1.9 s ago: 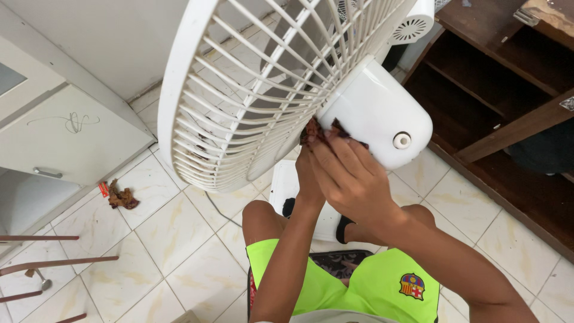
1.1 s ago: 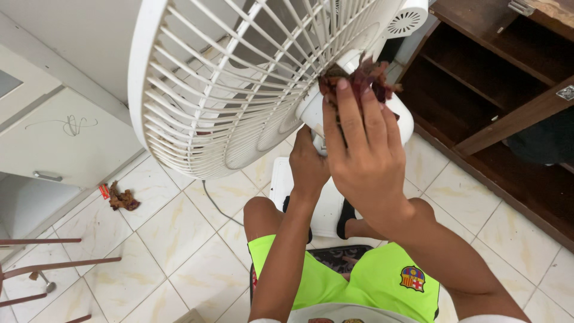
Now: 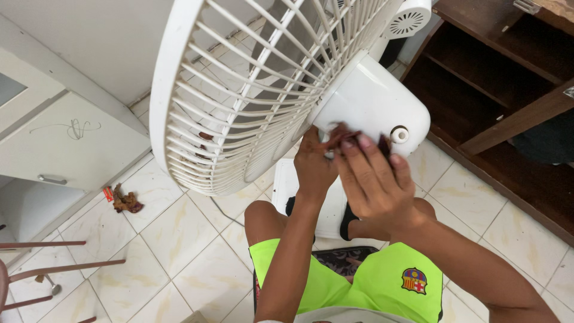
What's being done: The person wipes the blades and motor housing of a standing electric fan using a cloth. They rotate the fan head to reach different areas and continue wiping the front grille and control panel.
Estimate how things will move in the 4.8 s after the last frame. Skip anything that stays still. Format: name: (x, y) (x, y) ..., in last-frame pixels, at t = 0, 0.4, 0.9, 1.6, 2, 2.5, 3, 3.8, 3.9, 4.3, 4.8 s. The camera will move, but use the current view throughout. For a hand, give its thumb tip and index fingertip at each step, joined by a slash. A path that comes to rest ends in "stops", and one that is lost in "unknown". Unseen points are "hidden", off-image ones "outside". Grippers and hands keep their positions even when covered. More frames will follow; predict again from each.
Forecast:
white standing electric fan: (321, 97) (313, 94) (311, 93) (315, 91) (308, 91) (316, 94) (311, 92) (318, 88) (314, 89) (300, 84) (301, 79)
brown patterned cloth: (350, 139) (332, 112) (344, 124) (342, 144) (333, 88) (366, 80) (380, 79) (397, 102) (409, 92) (413, 119) (369, 89)
left hand: (339, 144)/(338, 129) (336, 134)/(319, 113) (334, 136)/(323, 117) (335, 139)/(317, 117) (331, 134)/(319, 113) (345, 149)/(315, 123) (345, 144)/(320, 127) (350, 140)/(321, 118) (351, 141)/(319, 118) (346, 139)/(322, 123) (347, 139)/(322, 116)
right hand: (349, 155)/(344, 144) (336, 138)/(328, 124) (350, 152)/(342, 140) (343, 160)/(336, 150) (323, 127)/(322, 106) (367, 133)/(359, 104) (400, 106)/(376, 72) (417, 84)/(390, 57) (424, 80)/(395, 54) (423, 118)/(415, 91) (380, 109)/(360, 93)

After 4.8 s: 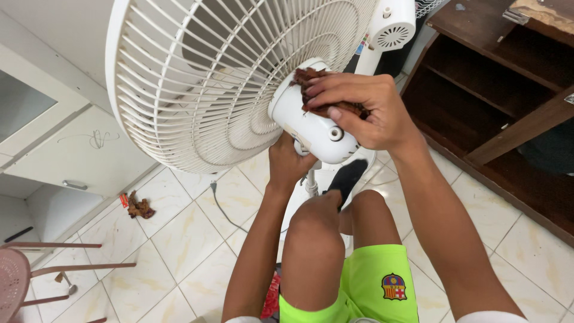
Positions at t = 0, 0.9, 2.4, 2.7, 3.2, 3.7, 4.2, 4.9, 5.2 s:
white standing electric fan: (281, 88) (283, 95) (279, 108) (292, 93) (288, 81) (289, 78) (289, 102) (281, 87) (277, 86)
brown patterned cloth: (323, 94) (345, 106) (375, 145) (375, 157) (371, 122) (361, 144) (311, 179) (301, 139) (307, 140)
left hand: (324, 143)/(301, 122) (325, 146)/(304, 129) (283, 170)/(290, 130) (278, 137)/(307, 123) (320, 137)/(306, 119) (335, 151)/(302, 122) (309, 208)/(294, 169) (305, 145)/(285, 129) (309, 135)/(289, 119)
right hand: (334, 112)/(315, 98) (357, 113)/(344, 103) (317, 193)/(376, 149) (304, 173)/(348, 154) (334, 128)/(377, 84) (338, 158)/(339, 160) (319, 183)/(324, 171) (312, 99)/(311, 70) (311, 102)/(309, 73)

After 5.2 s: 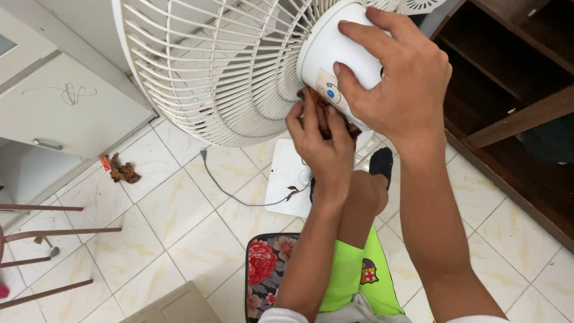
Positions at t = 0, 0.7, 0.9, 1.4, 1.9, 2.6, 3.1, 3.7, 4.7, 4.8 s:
brown patterned cloth: (327, 117) (348, 137) (354, 144) (348, 137) (330, 129) (340, 136) (339, 152) (314, 135) (319, 146) (321, 142)
left hand: (331, 111)/(308, 90) (344, 127)/(333, 112) (350, 137)/(340, 121) (343, 128)/(333, 112) (315, 110)/(304, 97) (327, 122)/(317, 107) (329, 156)/(319, 143) (312, 143)/(314, 126) (334, 152)/(335, 142) (335, 153)/(336, 144)
right hand: (344, 70)/(348, 31) (351, 69)/(353, 32) (351, 70)/(353, 32) (351, 66)/(352, 34) (347, 69)/(350, 39) (351, 65)/(351, 38) (355, 66)/(354, 35) (356, 61)/(356, 35) (353, 60)/(356, 36) (358, 57)/(366, 30)

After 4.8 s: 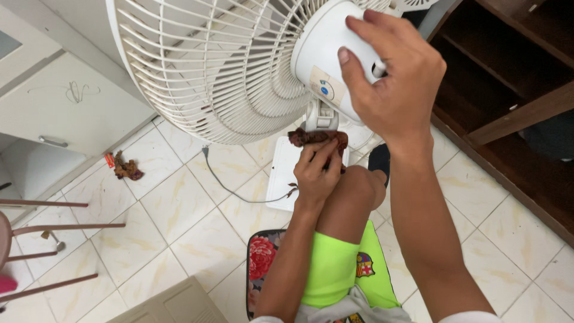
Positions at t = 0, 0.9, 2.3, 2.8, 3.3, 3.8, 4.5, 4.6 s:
white standing electric fan: (299, 45) (296, 56) (308, 46) (308, 43) (308, 44) (309, 41) (325, 78) (327, 76)
brown patterned cloth: (319, 140) (356, 176) (350, 132) (351, 131) (350, 135) (338, 144) (344, 168) (347, 165)
left hand: (333, 151)/(334, 141) (301, 152)/(301, 140) (335, 125)/(320, 85) (334, 126)/(320, 86) (330, 131)/(320, 88) (328, 134)/(321, 90) (325, 166)/(325, 129) (325, 167)/(326, 129)
right hand: (349, 54)/(356, 28) (374, 169)/(369, 156) (342, 114)/(348, 110) (341, 122)/(347, 119) (339, 124)/(346, 124) (329, 132)/(340, 137) (332, 158)/(344, 166) (333, 155)/(345, 164)

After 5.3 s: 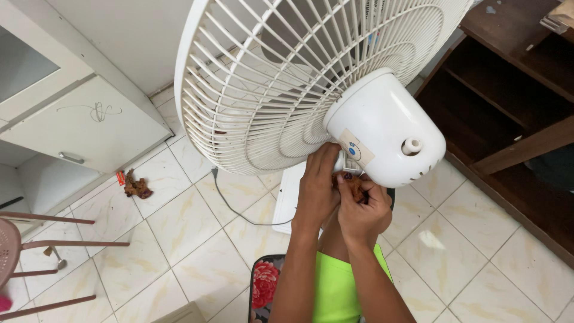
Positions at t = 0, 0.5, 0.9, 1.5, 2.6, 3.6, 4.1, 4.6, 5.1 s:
white standing electric fan: (332, 106) (332, 102) (332, 99) (318, 114) (324, 106) (328, 99) stops
brown patterned cloth: (354, 187) (355, 185) (358, 185) (332, 199) (327, 173) (325, 180) (325, 167) (325, 170) (330, 158)
left hand: (339, 177)/(338, 142) (338, 179)/(336, 142) (339, 178)/(336, 140) (323, 203)/(318, 184) (330, 159)/(331, 148) (332, 185)/(334, 172) (338, 162)/(341, 152) (334, 171)/(336, 166) (334, 156)/(339, 143)
right hand: (341, 175)/(353, 187) (346, 174)/(358, 185) (347, 174)/(358, 186) (337, 198)/(345, 194) (343, 183)/(344, 150) (339, 172)/(339, 150) (342, 173)/(341, 141) stops

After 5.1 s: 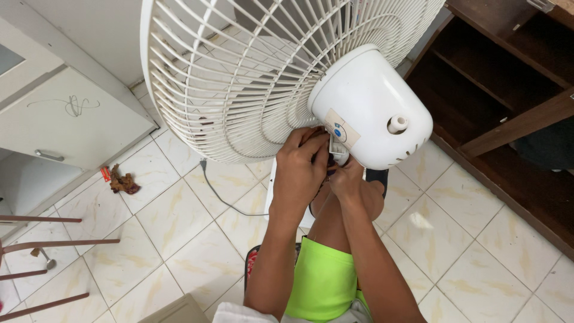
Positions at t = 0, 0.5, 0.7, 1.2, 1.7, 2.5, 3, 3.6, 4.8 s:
white standing electric fan: (317, 85) (317, 79) (320, 79) (292, 87) (305, 83) (311, 62) (312, 62) (311, 62) (303, 57)
brown patterned cloth: (319, 144) (315, 170) (315, 171) (346, 184) (338, 170) (328, 168) (332, 167) (331, 166) (343, 167)
left hand: (323, 142)/(328, 128) (332, 158)/(334, 145) (322, 170)/(326, 159) (344, 209)/(348, 181) (322, 159)/(312, 132) (334, 139)/(320, 113) (336, 142)/(320, 114) (336, 140)/(319, 113) (345, 132)/(317, 116)
right hand: (333, 157)/(332, 129) (320, 155)/(329, 122) (328, 160)/(333, 128) (336, 190)/(345, 168) (339, 170)/(347, 161) (328, 167)/(329, 158) (327, 159)/(332, 155) (325, 163)/(332, 158) (340, 157)/(344, 152)

